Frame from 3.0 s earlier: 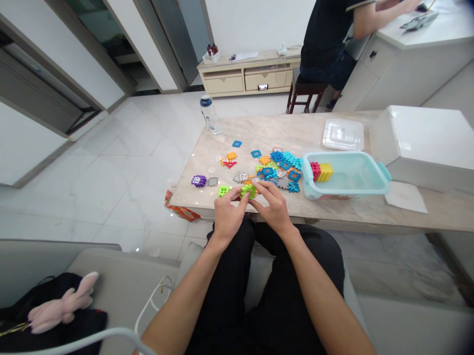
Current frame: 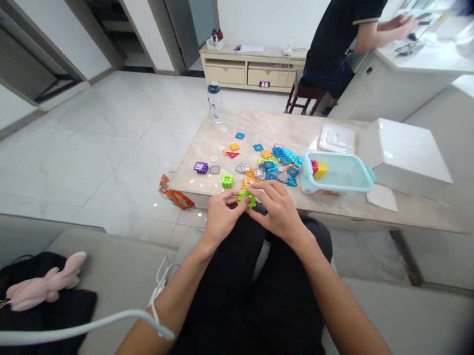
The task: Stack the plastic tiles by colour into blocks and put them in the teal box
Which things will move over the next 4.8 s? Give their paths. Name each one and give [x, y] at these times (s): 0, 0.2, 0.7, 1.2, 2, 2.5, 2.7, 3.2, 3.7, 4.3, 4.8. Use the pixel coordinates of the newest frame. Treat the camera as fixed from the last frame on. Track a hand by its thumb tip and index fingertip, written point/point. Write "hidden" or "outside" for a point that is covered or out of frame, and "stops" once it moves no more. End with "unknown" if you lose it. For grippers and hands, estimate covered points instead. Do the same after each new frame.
lime green tile stack: [247, 198] [228, 203] [229, 180] [230, 179] [233, 179] [232, 179] [232, 179] [230, 181] [229, 176] [241, 236] [274, 253]
lime green tile stack: [227, 180] [227, 180] [227, 180] [227, 180] [228, 183] [227, 183] [228, 183] [228, 185] [226, 179] [232, 239] [257, 256]
left hand: [252, 198]/[250, 195] [232, 204]/[231, 201] [212, 242]/[214, 229] [212, 254]/[218, 249] [213, 254]/[217, 251] [212, 254]/[217, 252] [212, 252]/[216, 250] [208, 248]/[213, 247] [202, 243]/[209, 242] [242, 255]/[235, 210] [271, 269]/[278, 235]
right hand: [248, 208]/[243, 190] [228, 211]/[220, 195] [226, 187]/[227, 176] [228, 186]/[228, 176] [230, 187]/[232, 175] [228, 186]/[231, 175] [230, 187]/[231, 174] [228, 190]/[226, 179] [224, 183]/[227, 174] [226, 241]/[230, 219] [264, 256]/[259, 238]

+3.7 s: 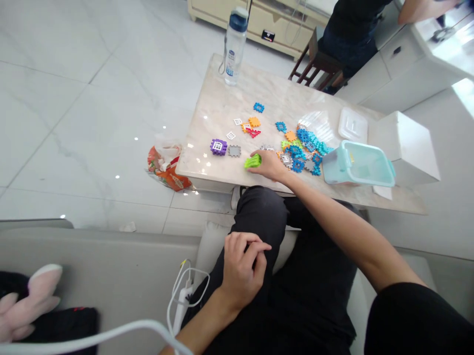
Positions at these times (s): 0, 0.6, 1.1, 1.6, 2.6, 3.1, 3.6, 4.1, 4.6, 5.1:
lime green tile stack: [255, 160] [364, 260] [386, 271] [365, 277] [373, 302] [364, 295] [362, 295] [360, 296] [363, 296] [366, 297]
lime green tile stack: [250, 164] [352, 264] [370, 277] hidden hidden hidden hidden hidden hidden hidden
left hand: [257, 249]/[269, 249] [350, 275]/[372, 233] [368, 282]/[394, 252] [358, 298]/[377, 247] [381, 328]/[386, 290] [374, 332]/[379, 284] [358, 332]/[376, 287] [354, 334]/[370, 286] [366, 342]/[373, 285] [367, 348]/[376, 280]
right hand: [250, 168]/[251, 157] [367, 275]/[330, 234] [400, 284]/[364, 255] [376, 297]/[337, 260] [396, 336]/[354, 301] [371, 331]/[345, 301] [378, 323]/[337, 289] [385, 336]/[339, 294] [383, 330]/[337, 296] [393, 329]/[342, 295]

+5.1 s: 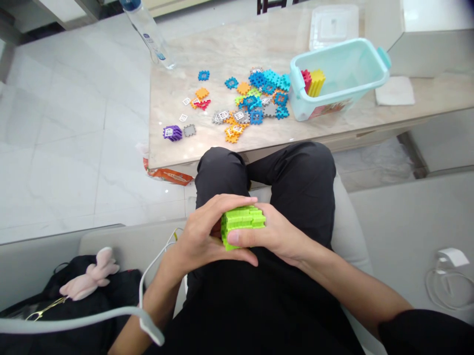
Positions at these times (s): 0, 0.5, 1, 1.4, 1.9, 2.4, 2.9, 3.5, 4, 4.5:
lime green tile stack: [243, 223] [240, 230] [238, 238] [227, 242] [238, 217] [241, 217] [241, 215] [240, 202] [244, 203] [237, 209]
left hand: [258, 267]/[254, 204] [260, 264]/[257, 217] [262, 266]/[250, 220] [256, 290]/[237, 221] [242, 253]/[229, 191] [247, 250]/[229, 207] [245, 241]/[230, 208] [246, 219]/[232, 197] [248, 222]/[236, 201] [240, 224]/[228, 207]
right hand: [228, 242]/[221, 225] [227, 253]/[221, 228] [238, 244]/[214, 226] [252, 250]/[214, 216] [245, 235]/[234, 199] [240, 242]/[239, 198] [238, 242]/[236, 198] [221, 222]/[240, 179] [219, 215]/[236, 176] [218, 221]/[221, 181]

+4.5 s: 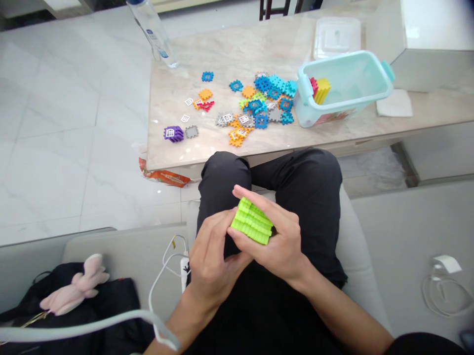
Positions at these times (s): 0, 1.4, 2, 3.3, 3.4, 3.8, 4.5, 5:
lime green tile stack: [252, 220] [242, 229] [250, 229] [189, 249] [192, 250] [207, 250] [221, 249] [213, 259]
left hand: [252, 235]/[243, 217] [251, 242]/[245, 221] [251, 241]/[250, 228] [209, 252]/[200, 228] [213, 257]/[202, 233] [231, 265]/[224, 230] [242, 272]/[241, 230] [234, 276]/[231, 241]
right hand: [232, 232]/[237, 189] [252, 233]/[230, 216] [243, 238]/[240, 209] [163, 257]/[176, 242] [165, 257]/[174, 243] [209, 256]/[199, 239] [211, 257]/[204, 239] [209, 248]/[198, 243]

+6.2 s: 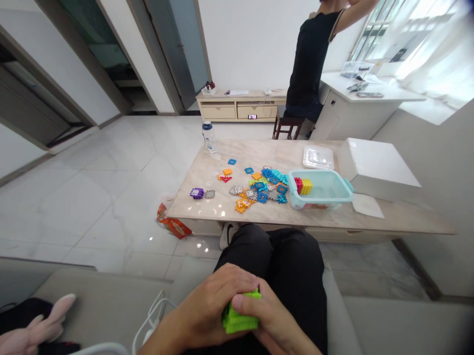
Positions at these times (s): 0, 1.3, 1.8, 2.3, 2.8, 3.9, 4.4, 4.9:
lime green tile stack: [241, 313] [268, 286] [342, 184] [320, 185] [315, 185] [314, 181] stops
left hand: [255, 325]/[262, 294] [268, 288]/[286, 273] [276, 252]/[281, 229] [269, 235]/[276, 224] [269, 234]/[278, 230] unknown
right hand: [234, 312]/[226, 288] [254, 309]/[243, 272] [331, 194]/[334, 179] [325, 192]/[320, 182] [318, 191]/[314, 182] [318, 187]/[318, 179] [316, 187]/[318, 182] [316, 186]/[314, 181]

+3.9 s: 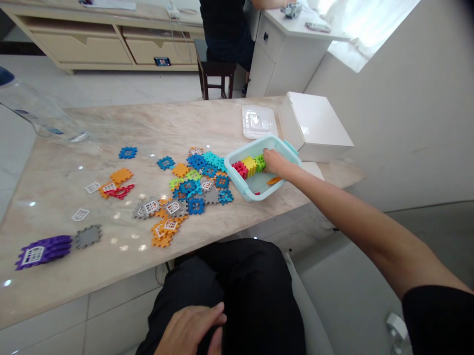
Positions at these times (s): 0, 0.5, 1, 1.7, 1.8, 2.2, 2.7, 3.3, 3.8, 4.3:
right hand: [265, 169]/[263, 158] [262, 170]/[264, 162] [263, 169]/[260, 163] [238, 281]/[236, 265] [238, 277]/[239, 259] [235, 277]/[242, 262] [228, 290]/[240, 268] [226, 296]/[241, 270] [228, 261]/[244, 247] [231, 243]/[233, 246]

